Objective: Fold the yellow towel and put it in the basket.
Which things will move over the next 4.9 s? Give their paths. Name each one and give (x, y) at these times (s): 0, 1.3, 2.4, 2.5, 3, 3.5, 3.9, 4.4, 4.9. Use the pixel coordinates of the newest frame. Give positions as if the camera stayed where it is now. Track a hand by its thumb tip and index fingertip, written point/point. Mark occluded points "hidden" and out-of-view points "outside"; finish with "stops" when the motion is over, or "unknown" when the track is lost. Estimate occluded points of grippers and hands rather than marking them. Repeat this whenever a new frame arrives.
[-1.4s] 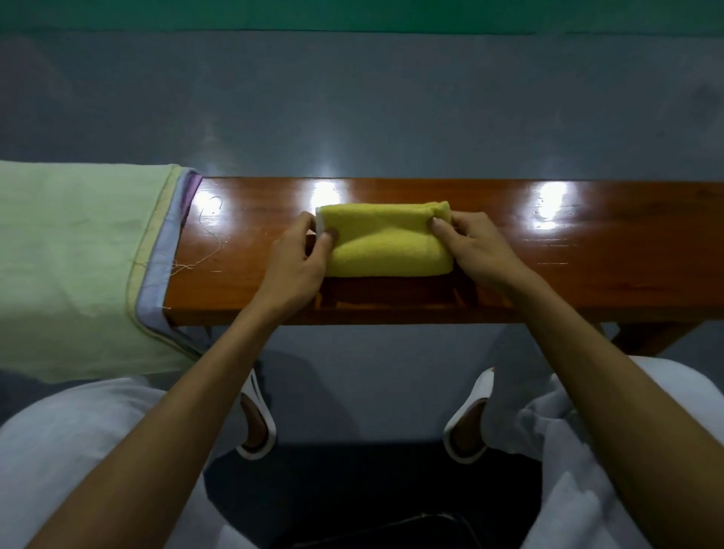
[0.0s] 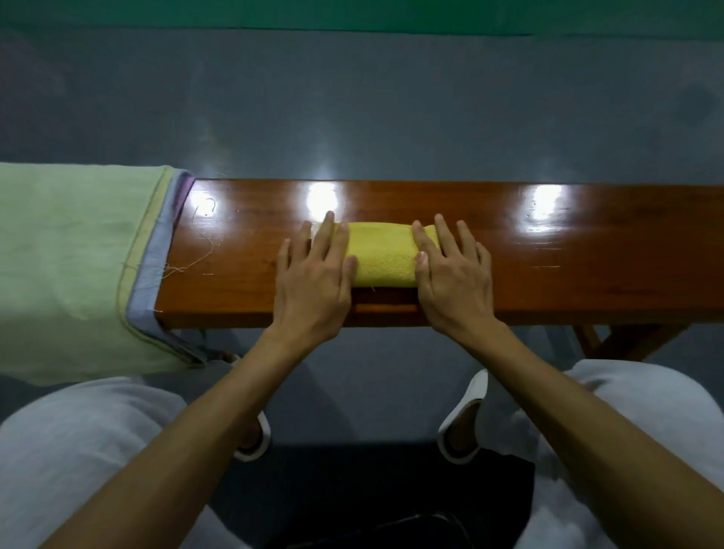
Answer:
bright yellow towel: (384, 255) (379, 246) (483, 237) (520, 242) (699, 301) outside (718, 507) (626, 485) (598, 475)
left hand: (352, 255)/(342, 225) (348, 250)/(340, 226) (431, 234)/(438, 214) (468, 236)/(476, 216) (614, 296)/(649, 266) (707, 410)/outside (671, 516)/(672, 486) (616, 497)/(586, 478) (591, 514)/(561, 489)
right hand: (421, 253)/(421, 222) (416, 246)/(417, 221) (538, 238)/(542, 210) (577, 247)/(582, 218) outside outside outside (645, 510)/(648, 475) (619, 462)/(627, 448)

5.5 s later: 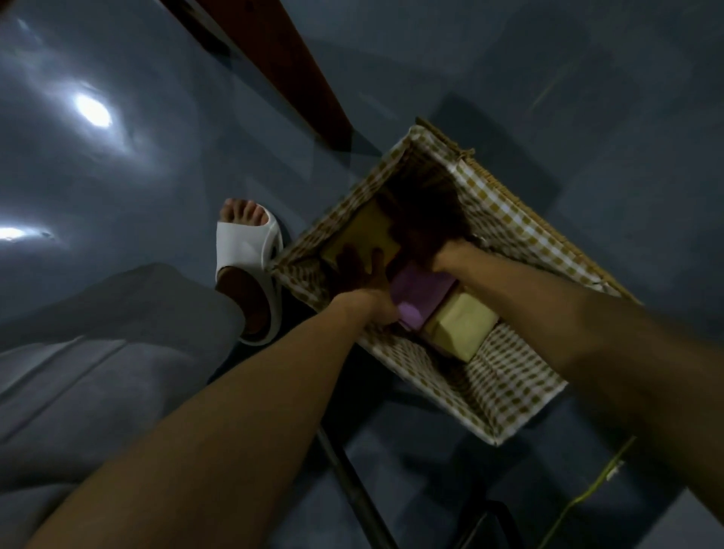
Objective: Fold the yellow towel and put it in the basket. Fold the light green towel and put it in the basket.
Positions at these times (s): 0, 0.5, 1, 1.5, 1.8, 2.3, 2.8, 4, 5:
bright yellow towel: (364, 238) (364, 254) (364, 254) (364, 254) (364, 254) hidden hidden hidden hidden
left hand: (399, 313)/(374, 248) (377, 292)/(367, 261) (265, 230)/(240, 143) unknown
right hand: (420, 233)/(419, 215) (403, 233)/(410, 218) (315, 221)/(327, 170) unknown

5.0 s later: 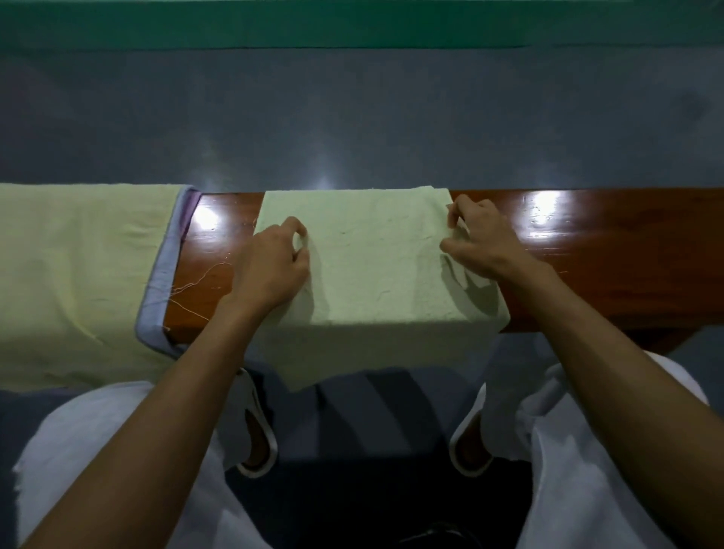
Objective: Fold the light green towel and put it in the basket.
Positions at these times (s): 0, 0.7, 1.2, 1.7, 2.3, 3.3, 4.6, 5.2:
light green towel: (373, 258) (370, 259) (375, 258) (377, 260) (377, 256) (381, 246) (386, 255) (386, 263)
left hand: (307, 241)/(303, 224) (263, 242)/(246, 234) (260, 229)/(254, 232) (274, 261)/(274, 237) (261, 248)/(257, 238) (261, 220)/(267, 216) (263, 320)/(266, 324) (313, 235)/(309, 233)
right hand: (439, 243)/(450, 228) (463, 232)/(481, 223) (490, 215)/(491, 218) (475, 250)/(470, 225) (482, 238)/(487, 223) (495, 211)/(498, 206) (523, 320)/(523, 320) (446, 247)/(451, 249)

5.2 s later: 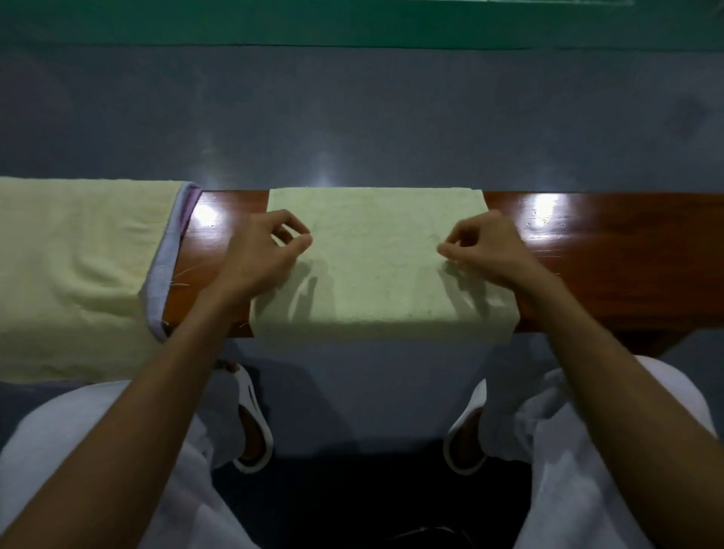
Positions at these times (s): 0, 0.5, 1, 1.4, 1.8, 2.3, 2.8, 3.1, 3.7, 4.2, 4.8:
light green towel: (382, 263) (376, 259) (378, 260) (377, 260) (381, 261) (380, 262) (381, 261) (381, 258) (385, 251) (380, 177) (389, 257)
left hand: (310, 234)/(307, 232) (348, 251)/(331, 214) (328, 269)/(299, 228) (287, 245)/(259, 231) (285, 245)/(271, 247) (279, 238)/(261, 231) (287, 256)/(287, 234) (274, 242)/(268, 221) (262, 211)/(257, 209) (233, 171)/(232, 161) (276, 237)/(266, 251)
right hand: (441, 248)/(446, 250) (397, 247)/(407, 212) (441, 253)/(462, 220) (456, 238)/(475, 219) (478, 238)/(491, 245) (485, 233)/(494, 228) (481, 251)/(474, 227) (489, 237)/(487, 213) (500, 204)/(509, 198) (525, 161)/(529, 148) (487, 275)/(510, 290)

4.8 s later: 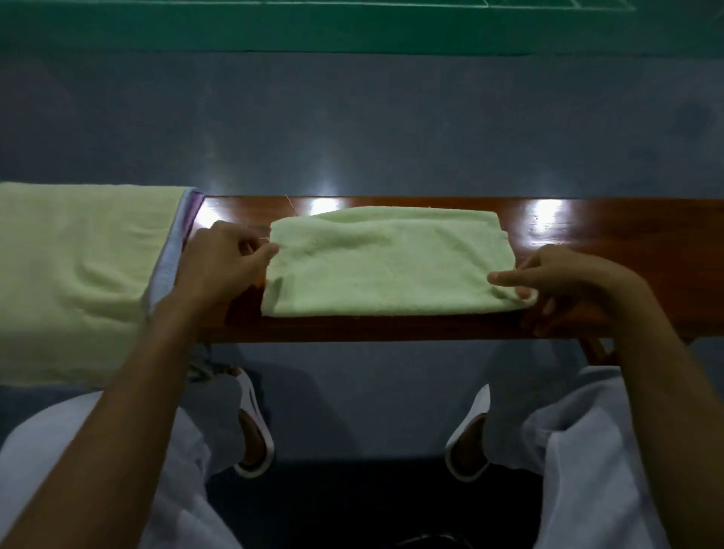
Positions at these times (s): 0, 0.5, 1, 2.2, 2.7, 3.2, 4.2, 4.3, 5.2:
left hand: (278, 243)/(268, 257) (308, 233)/(293, 224) (317, 251)/(311, 216) (306, 246)/(300, 235) (301, 221)/(283, 191) (343, 245)/(318, 210) (370, 274)/(351, 230) (373, 274)/(354, 230) (320, 225)/(339, 247)
right hand: (489, 281)/(512, 296) (479, 247)/(500, 247) (467, 248)/(464, 223) (484, 220)/(484, 216) (473, 221)/(485, 197) (418, 251)/(430, 215) (475, 246)/(515, 230) (475, 244)/(515, 239) (381, 215)/(388, 195)

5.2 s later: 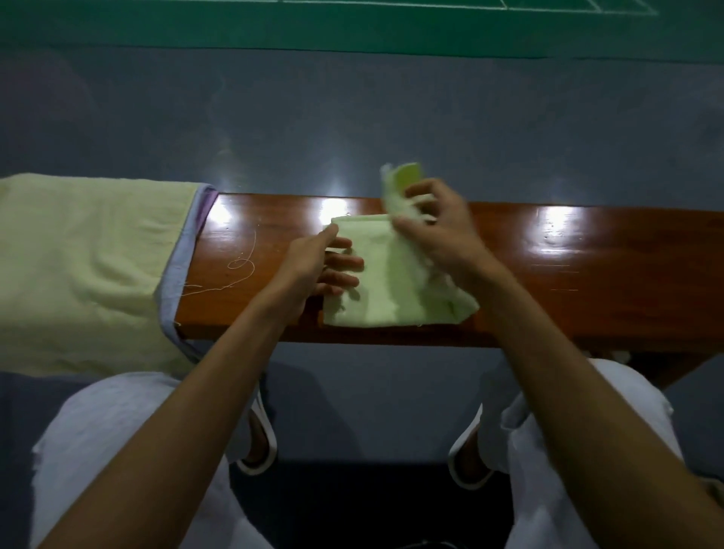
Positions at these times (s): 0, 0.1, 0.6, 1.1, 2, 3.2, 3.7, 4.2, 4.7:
left hand: (333, 226)/(350, 249) (338, 222)/(351, 247) (340, 251)/(335, 251) (387, 261)/(373, 224) (361, 263)/(342, 225) (345, 279)/(349, 267) (335, 243)/(336, 259) (387, 264)/(381, 223) (364, 272)/(355, 235)
right hand: (396, 217)/(402, 198) (366, 238)/(367, 211) (436, 232)/(440, 217) (386, 259)/(394, 219) (427, 239)/(452, 203) (443, 278)/(439, 266) (429, 228)/(435, 244) (403, 249)/(414, 206) (419, 273)/(428, 237)

